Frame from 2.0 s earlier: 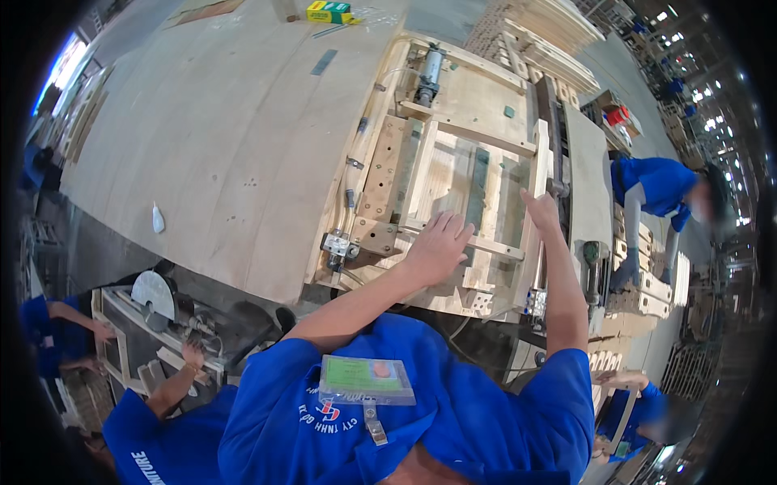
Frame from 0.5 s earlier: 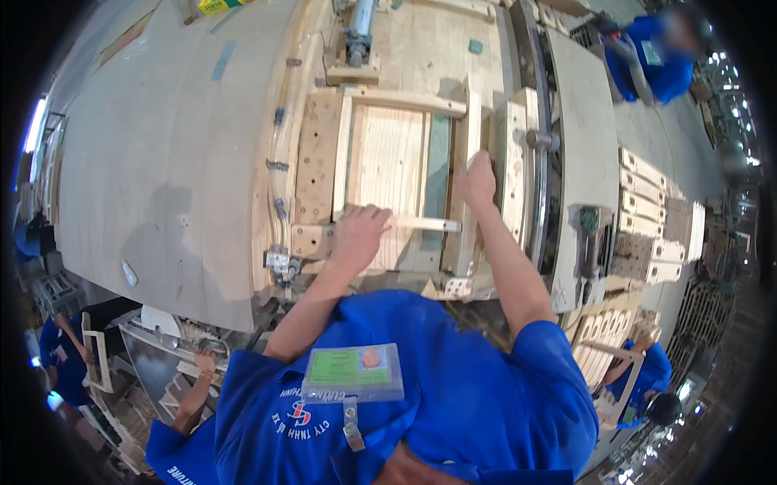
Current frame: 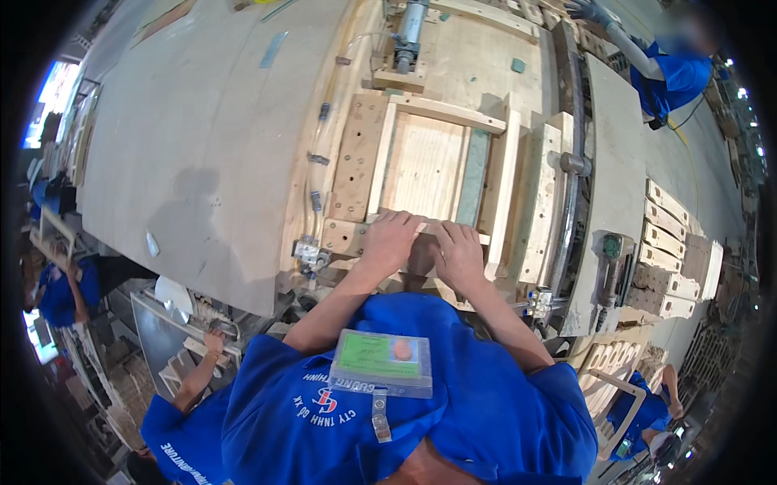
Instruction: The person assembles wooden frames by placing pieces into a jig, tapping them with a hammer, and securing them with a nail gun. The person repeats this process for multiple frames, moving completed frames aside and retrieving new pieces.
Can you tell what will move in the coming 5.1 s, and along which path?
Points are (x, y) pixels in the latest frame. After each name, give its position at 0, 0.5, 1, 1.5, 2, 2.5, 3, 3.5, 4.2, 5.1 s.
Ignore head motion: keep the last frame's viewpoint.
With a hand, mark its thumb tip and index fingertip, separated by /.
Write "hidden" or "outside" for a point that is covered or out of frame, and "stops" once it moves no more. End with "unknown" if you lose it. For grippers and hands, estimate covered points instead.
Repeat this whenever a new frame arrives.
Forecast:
metal hammer: (572, 194) (572, 194) (572, 194) (563, 188) (573, 190) (673, 402) (619, 343) (678, 228) (453, 98) (549, 174)
left hand: (419, 234)/(420, 219) (337, 233)/(343, 216) (439, 208)/(440, 201) (438, 197)/(433, 197) (435, 197)/(433, 196) (433, 198)/(427, 201) (442, 201)/(433, 203) (442, 199)/(433, 204) (449, 201)/(438, 205) (441, 221)/(428, 224)
right hand: (438, 239)/(441, 218) (438, 236)/(436, 223) (555, 304)/(566, 294) (557, 227)/(571, 218) (563, 211)/(555, 217) (663, 424)/(661, 376) (553, 327)/(537, 309) (692, 236)/(649, 212) (451, 135)/(455, 146) (583, 216)/(596, 214)

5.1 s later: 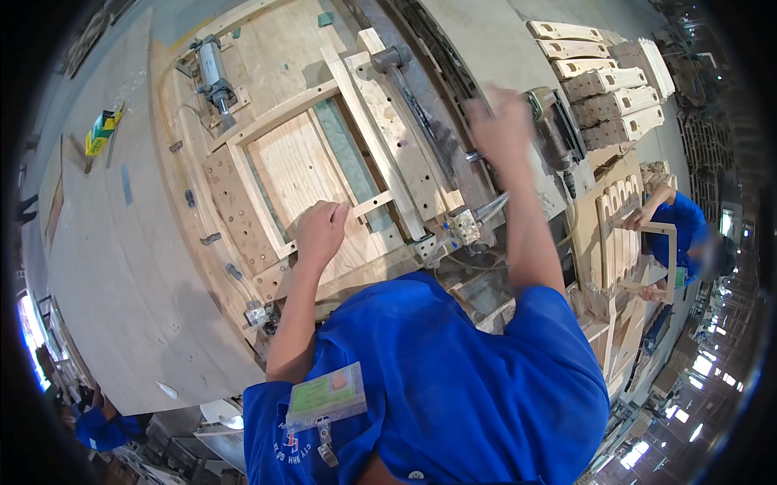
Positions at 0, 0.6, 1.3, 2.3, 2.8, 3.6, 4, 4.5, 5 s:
pneumatic nail gun with green cap: (555, 127) (564, 122) (436, 210) (378, 85) (371, 75) (261, 113) (267, 113) (325, 206) (325, 213)
left hand: (345, 204)/(340, 213) (339, 207)/(338, 206) (428, 226)/(429, 232) (383, 115)/(385, 122) (380, 107)/(379, 114) (293, 118)/(299, 119) (299, 117)/(302, 117) (340, 208)/(359, 206) (343, 213)/(351, 206)
right hand: (477, 101)/(490, 89) (553, 120)/(564, 115) (425, 219)/(429, 216) (370, 87)/(375, 90) (360, 79)/(368, 84) (266, 124)/(273, 106) (267, 126)/(268, 113) (334, 221)/(308, 215) (325, 236)/(306, 222)

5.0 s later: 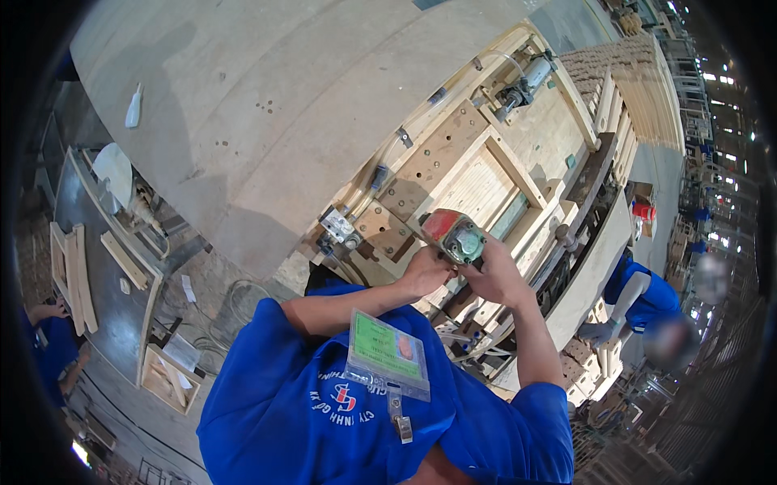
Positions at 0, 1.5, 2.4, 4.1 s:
light wooden frame with curved rail: (482, 202) (476, 205) (528, 245) outside
pneumatic nail gun with green cap: (454, 241) (527, 365) stops
left hand: (461, 257)/(462, 258) (442, 262)/(447, 247) (518, 309)/(516, 285) (457, 83)/(458, 69)
right hand: (459, 265)/(458, 240) (473, 358)/(469, 349) (579, 312)/(574, 293) (457, 387)/(457, 382)

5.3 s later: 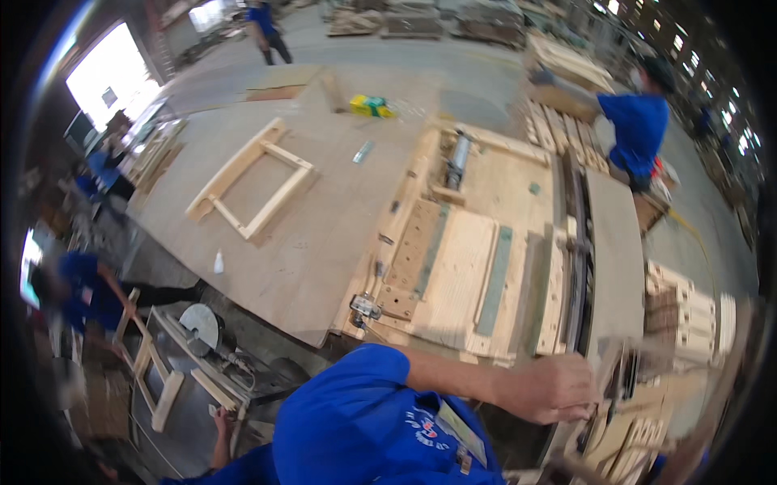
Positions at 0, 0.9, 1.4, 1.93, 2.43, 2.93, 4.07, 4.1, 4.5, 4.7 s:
metal hammer: (579, 269) (579, 269) (579, 269) (579, 269) (579, 269) (561, 256) (568, 267) (609, 232) (534, 216) (556, 141)
left hand: (575, 423)/(593, 399) (451, 312)/(444, 302) (445, 309)/(443, 299) (395, 300)/(400, 285) (469, 282)/(465, 280) (472, 283)/(466, 284) (468, 286)/(461, 285) (466, 286)/(459, 284) (473, 287)/(468, 283) (468, 285)/(462, 285)
right hand: (686, 438)/(699, 432) (508, 264)/(521, 265) (510, 281)/(526, 272) (457, 322)/(468, 299) (558, 343)/(574, 330) (556, 287)/(560, 291) (559, 309)/(548, 324) (582, 281)/(565, 301) (525, 244)/(522, 259) (548, 180)/(530, 202)

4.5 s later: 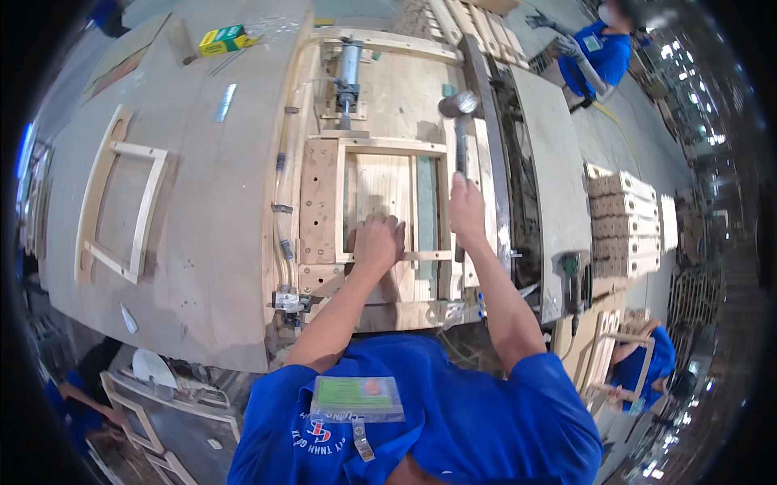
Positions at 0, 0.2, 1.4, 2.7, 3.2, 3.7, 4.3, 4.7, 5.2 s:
metal hammer: (460, 136) (514, 59) (482, 177) stops
pneumatic nail gun with green cap: (575, 279) (575, 279) (575, 279) (477, 277) (482, 261) (464, 160) (463, 151) (374, 143) (379, 147)
left hand: (401, 227)/(393, 223) (395, 228)/(387, 227) (437, 258)/(432, 258) (458, 286)/(455, 298) (461, 277)/(456, 285) (454, 185)/(449, 191) (455, 180)/(451, 186) (388, 156)/(387, 155) (389, 163)/(388, 164)
right hand: (454, 171)/(452, 185) (503, 113)/(474, 139) (527, 225)/(540, 213) (467, 276)/(466, 287) (471, 259)/(471, 263) (454, 158)/(456, 165) (451, 153)/(454, 161) (378, 154)/(364, 132) (382, 161)/(368, 141)

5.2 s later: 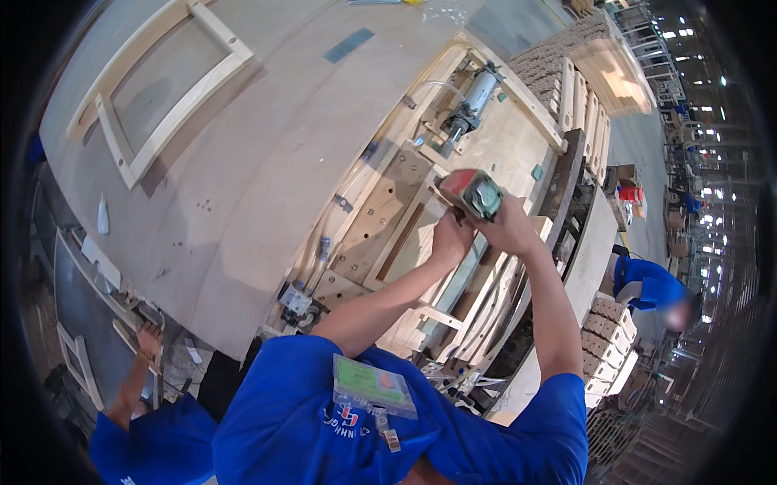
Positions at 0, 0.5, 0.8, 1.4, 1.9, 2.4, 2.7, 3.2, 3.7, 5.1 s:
light wooden frame with curved rail: (443, 249) (443, 249) (443, 249) (443, 249) (451, 253) (434, 238) (437, 243) (468, 256) (300, 80) hidden
pneumatic nail gun with green cap: (474, 199) (416, 282) (416, 282) (565, 367) (550, 372) stops
left hand: (468, 216)/(463, 213) (418, 297)/(425, 301) (422, 300)/(424, 301) (345, 308)/(348, 299) (416, 316)/(423, 300) (417, 308)/(420, 293) (419, 310)/(421, 297) (476, 321)/(471, 297) (116, 165)/(148, 146) (269, 66)/(264, 36)
right hand: (474, 220)/(473, 192) (422, 312)/(411, 280) (419, 310)/(412, 281) (550, 369)/(555, 356) (545, 370)/(566, 367) (471, 388)/(464, 381) (465, 392)/(462, 389) (520, 371)/(515, 364) (508, 345)/(501, 340) (450, 439)/(454, 429)

